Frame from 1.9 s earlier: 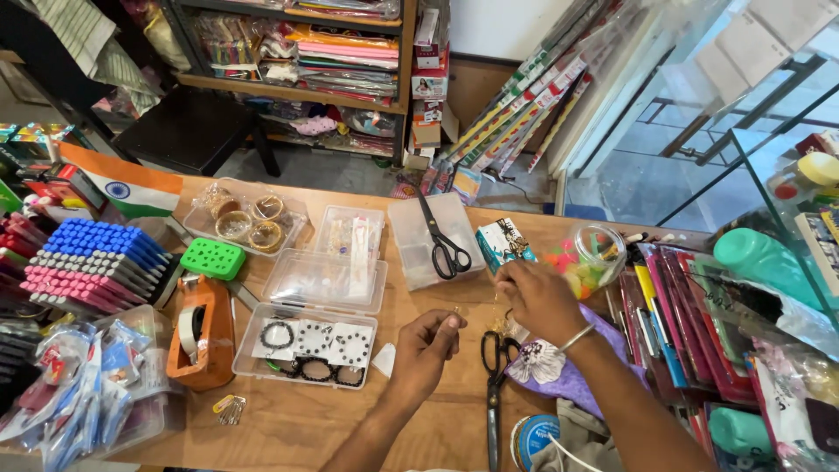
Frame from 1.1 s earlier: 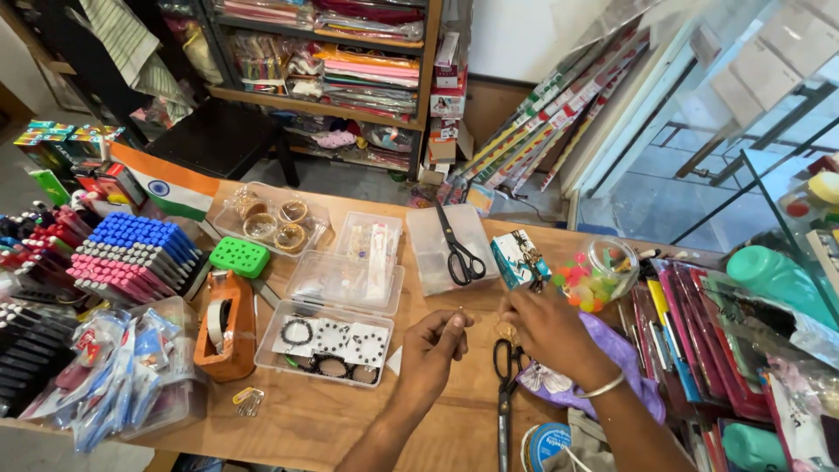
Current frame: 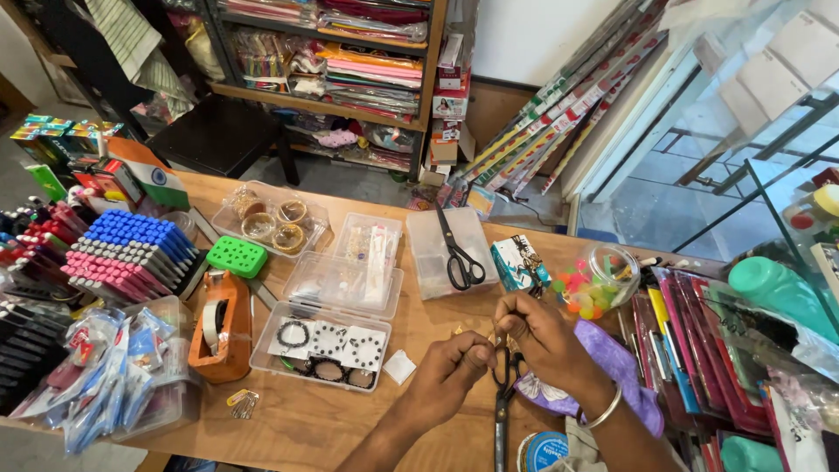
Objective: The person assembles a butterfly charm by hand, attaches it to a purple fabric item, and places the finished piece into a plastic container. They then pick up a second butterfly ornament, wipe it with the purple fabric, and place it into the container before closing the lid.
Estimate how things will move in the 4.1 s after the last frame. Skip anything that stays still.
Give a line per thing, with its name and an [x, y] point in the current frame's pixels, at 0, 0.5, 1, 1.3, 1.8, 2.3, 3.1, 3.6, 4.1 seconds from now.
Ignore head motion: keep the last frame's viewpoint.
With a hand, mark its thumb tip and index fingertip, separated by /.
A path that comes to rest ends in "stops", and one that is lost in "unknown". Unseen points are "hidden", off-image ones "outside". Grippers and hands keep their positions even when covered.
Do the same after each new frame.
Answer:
gold chain with charms: [499, 342] [498, 339] [490, 334] [496, 339] [499, 340] [497, 336] [496, 328] [510, 337] [511, 329]
left hand: [488, 349]/[491, 367] [488, 345]/[492, 365] [488, 343]/[480, 347] [492, 348]/[485, 347] [491, 347]/[486, 351] [493, 340]/[487, 356] [505, 343]/[493, 321] [511, 345]/[509, 328] [507, 341]/[506, 325]

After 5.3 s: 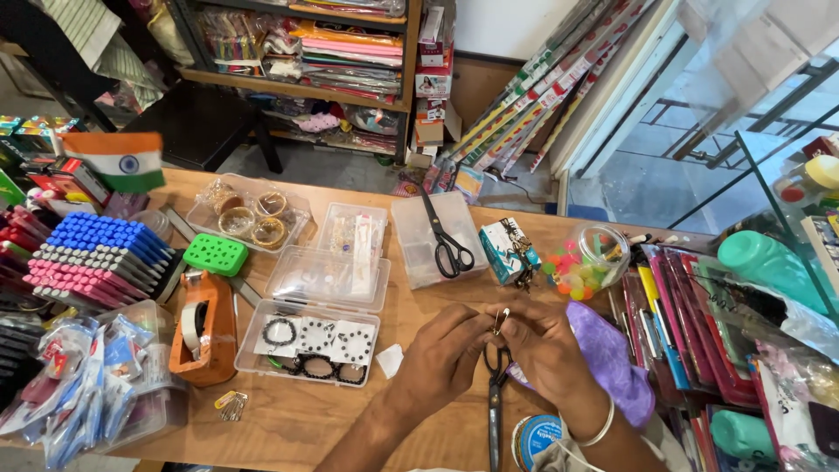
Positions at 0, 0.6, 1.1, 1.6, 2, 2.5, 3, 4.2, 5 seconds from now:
gold chain with charms: [501, 320] [503, 326] [504, 339] [503, 336] [499, 332] [478, 326] [467, 326] [457, 336] [477, 338]
left hand: [488, 339]/[491, 320] [477, 342]/[500, 319] [485, 348]/[504, 329] [486, 344]/[503, 328] [484, 343]/[491, 328] [480, 335]/[474, 324] [467, 333]/[466, 299] [416, 354]/[412, 359] [472, 338]/[475, 338]
right hand: [512, 326]/[497, 309] [512, 327]/[507, 318] [517, 332]/[509, 329] [515, 332]/[509, 329] [511, 324]/[500, 316] [495, 329]/[486, 311] [481, 328]/[465, 309] [504, 316]/[502, 306] [531, 313]/[530, 303]

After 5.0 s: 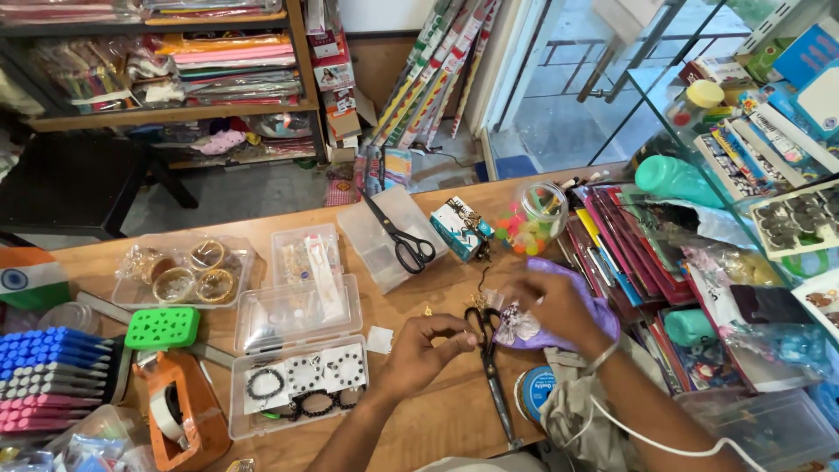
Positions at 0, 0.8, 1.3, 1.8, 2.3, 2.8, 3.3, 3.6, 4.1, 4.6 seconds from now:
gold chain with charms: [475, 341] [442, 285] [457, 269] [456, 223] [448, 221] [424, 249] [453, 216] [443, 245] [433, 279] [427, 272]
purple cloth: [557, 308] [545, 315] [489, 263] [455, 302] [450, 305] [467, 284] [449, 287] [450, 312] [446, 312] [464, 308]
left hand: [471, 343]/[473, 340] [442, 279]/[446, 268] [476, 254]/[474, 237] [460, 232]/[463, 223] [453, 225]/[459, 215] [433, 222]/[438, 209] [457, 218]/[463, 205] [445, 230]/[454, 221] [437, 244]/[447, 238] [431, 276]/[433, 267]
right hand: [510, 296]/[506, 286] [552, 282]/[556, 284] [543, 238]/[515, 249] [460, 241]/[457, 221] [458, 262]/[436, 253] [519, 244]/[487, 237] [444, 265]/[446, 233] [461, 255]/[441, 259] [456, 264]/[445, 268] [501, 257]/[482, 246]

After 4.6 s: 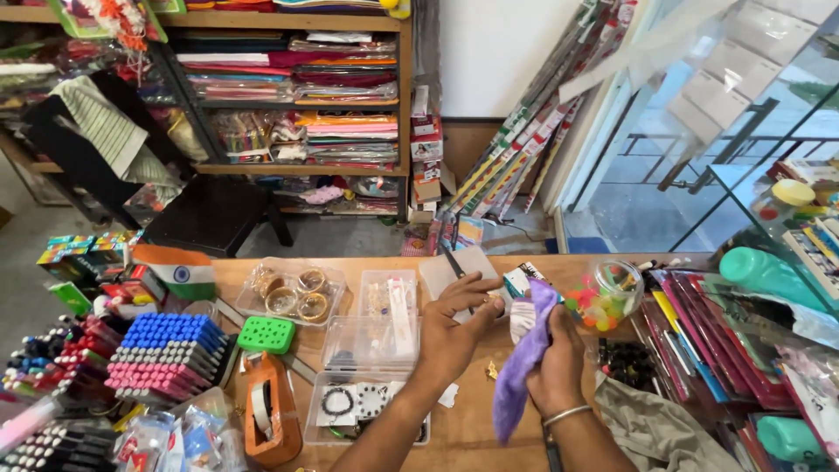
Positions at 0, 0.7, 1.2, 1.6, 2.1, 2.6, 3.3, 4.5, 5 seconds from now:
gold chain with charms: [497, 304] [493, 319] [481, 325] [479, 326] [485, 337] [477, 346] [478, 354] [500, 363] [492, 367]
purple cloth: [523, 351] [489, 385] [488, 377] [488, 382] [494, 365] [483, 416] [492, 375] [510, 351] [493, 415]
left hand: [500, 308]/[503, 301] [498, 326]/[499, 320] [490, 328]/[496, 319] [481, 331]/[490, 327] [491, 346]/[493, 336] [485, 350]/[485, 344] [484, 360]/[483, 353] [509, 373]/[507, 359] [500, 376]/[502, 358]
right hand: [562, 309]/[545, 298] [492, 339]/[496, 311] [499, 344]/[500, 325] [504, 344]/[496, 333] [500, 355]/[498, 330] [491, 362]/[482, 359] [520, 355]/[507, 343] [548, 342]/[518, 322] [511, 368]/[507, 340]

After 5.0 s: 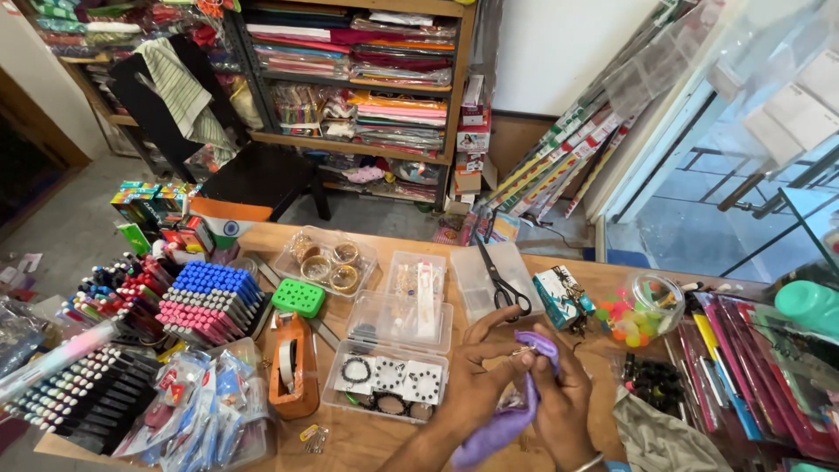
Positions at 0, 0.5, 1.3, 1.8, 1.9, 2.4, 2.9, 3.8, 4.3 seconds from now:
gold chain with charms: [522, 353] [466, 368] [368, 329] [395, 365] [393, 361] [391, 356] [383, 382] [390, 395] [389, 393]
purple cloth: [518, 400] [535, 401] [539, 452] [528, 427] stops
left hand: [529, 362]/[533, 345] [475, 348]/[482, 339] [377, 326]/[385, 321] [409, 348]/[415, 340] [403, 341]/[410, 340] [375, 339]/[382, 345] [377, 369]/[374, 366] [367, 388]/[369, 386] [368, 392]/[368, 391]
right hand: [540, 360]/[539, 333] [588, 360]/[582, 354] [556, 418]/[567, 393] [423, 386]/[415, 344] [411, 390]/[398, 365] [417, 376]/[415, 380] [418, 407]/[415, 401] [426, 412]/[422, 410] [429, 414]/[426, 412]

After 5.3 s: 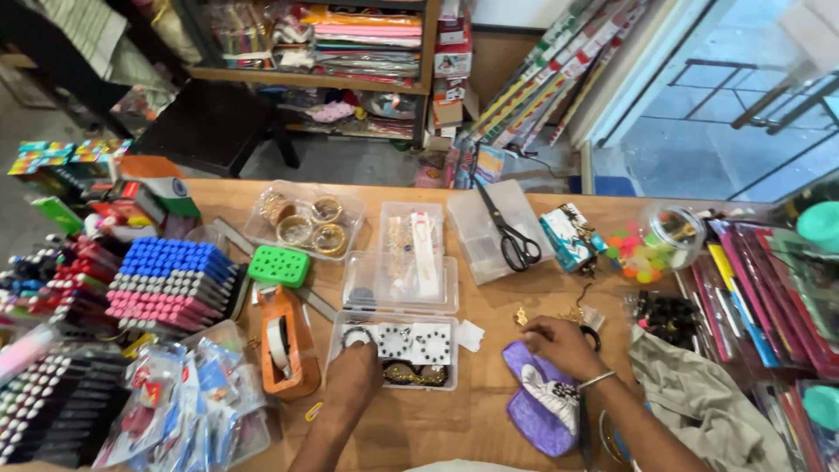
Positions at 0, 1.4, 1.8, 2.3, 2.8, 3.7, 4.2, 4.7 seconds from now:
purple cloth: [541, 397] [541, 397] [543, 404] [544, 354] [561, 331] [550, 338] [556, 344] [571, 329]
gold butterfly ornament: [520, 316] [533, 322] [537, 315] [518, 320] [537, 318] [541, 320] [549, 327] [531, 307]
left hand: [373, 359]/[371, 360] [546, 335]/[543, 325] [542, 326]/[543, 315] [521, 321]/[527, 311] [541, 316]/[547, 308] [548, 321]/[553, 314] [556, 333]/[562, 332] [538, 315]/[540, 303]
right hand: [527, 337]/[522, 332] [557, 329]/[546, 324] [532, 374]/[526, 341] [571, 334]/[564, 317] [576, 310]/[576, 293] [561, 306]/[557, 290] [573, 295]/[561, 305] [619, 304]/[600, 301]

